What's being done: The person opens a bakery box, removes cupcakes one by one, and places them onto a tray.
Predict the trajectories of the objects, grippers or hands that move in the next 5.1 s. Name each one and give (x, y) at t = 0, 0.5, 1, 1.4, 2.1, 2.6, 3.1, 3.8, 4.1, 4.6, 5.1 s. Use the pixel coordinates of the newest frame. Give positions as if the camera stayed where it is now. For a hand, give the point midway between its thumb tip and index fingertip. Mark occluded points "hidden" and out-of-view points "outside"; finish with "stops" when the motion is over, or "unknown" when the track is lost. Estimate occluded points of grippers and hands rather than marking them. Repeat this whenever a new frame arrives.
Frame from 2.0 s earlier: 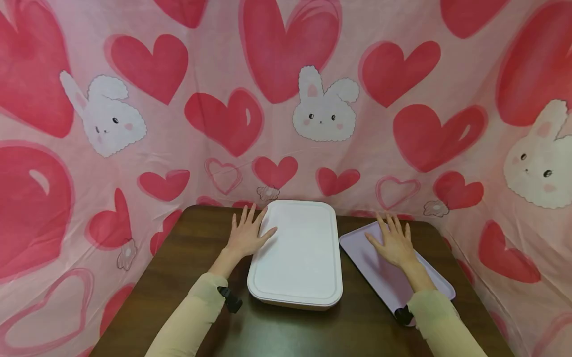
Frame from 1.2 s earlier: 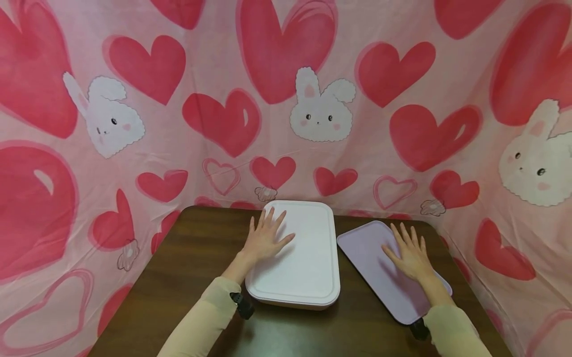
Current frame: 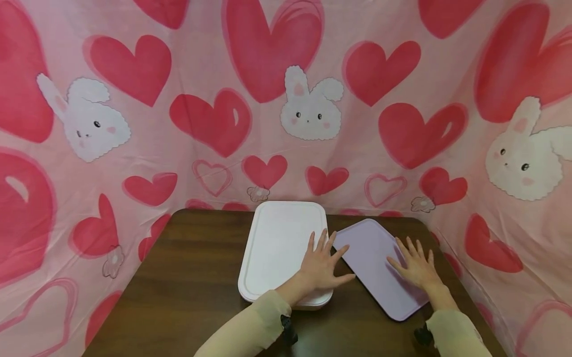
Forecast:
left hand: (352, 263) (373, 283) (381, 290) (380, 293) (382, 293) (377, 289) stops
right hand: (394, 250) (393, 254) (394, 257) (394, 258) (397, 260) (399, 261) (400, 262) (401, 262) (395, 259) stops

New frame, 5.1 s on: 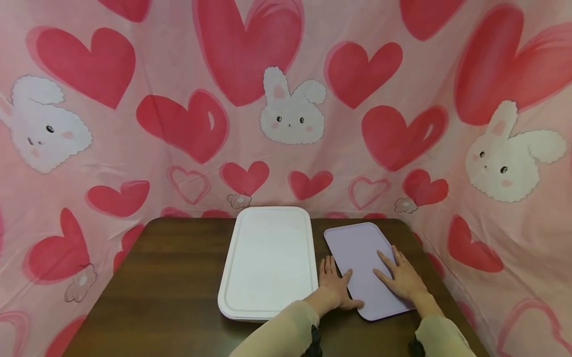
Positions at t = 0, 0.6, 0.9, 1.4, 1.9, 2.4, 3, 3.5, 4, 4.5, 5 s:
left hand: (361, 291) (358, 289) (358, 287) (356, 283) (354, 279) (351, 261) (291, 238) (249, 237) (233, 241) stops
right hand: (379, 265) (376, 266) (377, 265) (378, 265) (380, 265) (381, 262) (361, 244) (342, 239) (325, 239) (317, 238) (314, 239)

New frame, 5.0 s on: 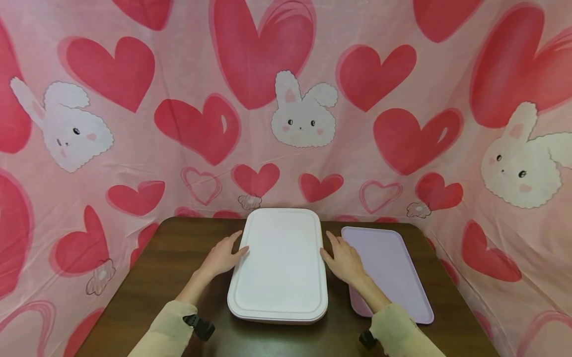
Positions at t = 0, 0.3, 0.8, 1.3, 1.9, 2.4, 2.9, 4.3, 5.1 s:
white box lid: (281, 262) (281, 262) (280, 261) (282, 262) (277, 261) (268, 261) (253, 262) (206, 262) (199, 257)
left hand: (243, 242) (243, 243) (242, 249) (243, 252) (237, 252) (228, 251) (211, 252) (166, 254) (162, 255)
right hand: (324, 242) (321, 246) (320, 252) (322, 256) (316, 252) (309, 248) (292, 246) (245, 250) (232, 250)

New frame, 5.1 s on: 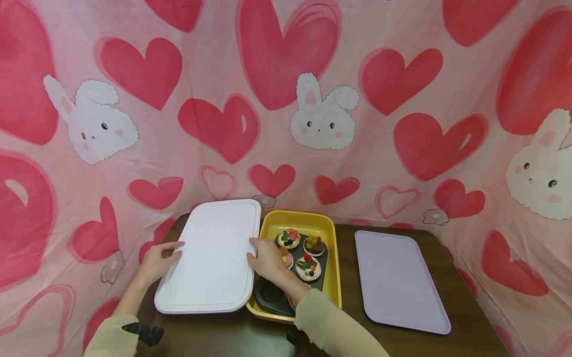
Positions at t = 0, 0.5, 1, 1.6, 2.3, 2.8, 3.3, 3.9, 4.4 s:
white box lid: (214, 254) (201, 255) (203, 258) (205, 263) stops
left hand: (178, 250) (170, 251) (173, 258) (177, 267) (180, 270) (204, 264) (232, 271) (254, 283) (258, 287)
right hand: (246, 249) (226, 255) (229, 262) (231, 269) (234, 272) (250, 241) (287, 235) (307, 237) (309, 245)

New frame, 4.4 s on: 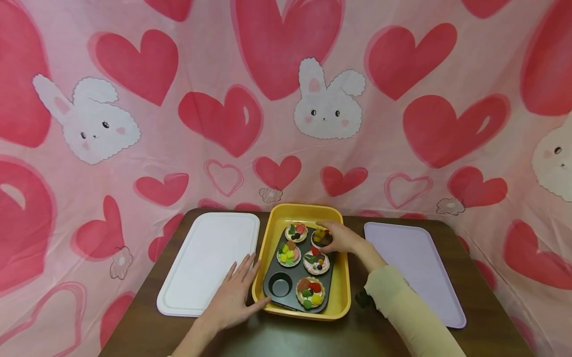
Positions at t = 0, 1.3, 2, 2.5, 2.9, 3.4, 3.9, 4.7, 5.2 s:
chocolate cupcake with yellow fruit: (322, 237) (320, 237) (321, 236) (324, 229) (326, 229) (329, 227) (331, 224) (338, 223) (347, 224)
right hand: (317, 238) (319, 243) (319, 243) (321, 234) (323, 234) (326, 233) (326, 229) (335, 224) (344, 226)

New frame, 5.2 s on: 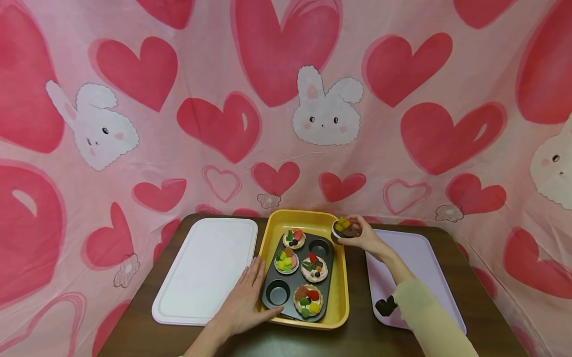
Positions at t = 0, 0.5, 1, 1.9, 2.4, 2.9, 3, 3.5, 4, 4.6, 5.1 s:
chocolate cupcake with yellow fruit: (346, 229) (358, 232) (369, 237) (397, 240) (410, 238) (413, 242) (414, 242) (415, 242) (416, 243) stops
right hand: (342, 231) (357, 235) (371, 241) (400, 245) (416, 245) (420, 246) (421, 247) (421, 248) (423, 249) (425, 251) (425, 245)

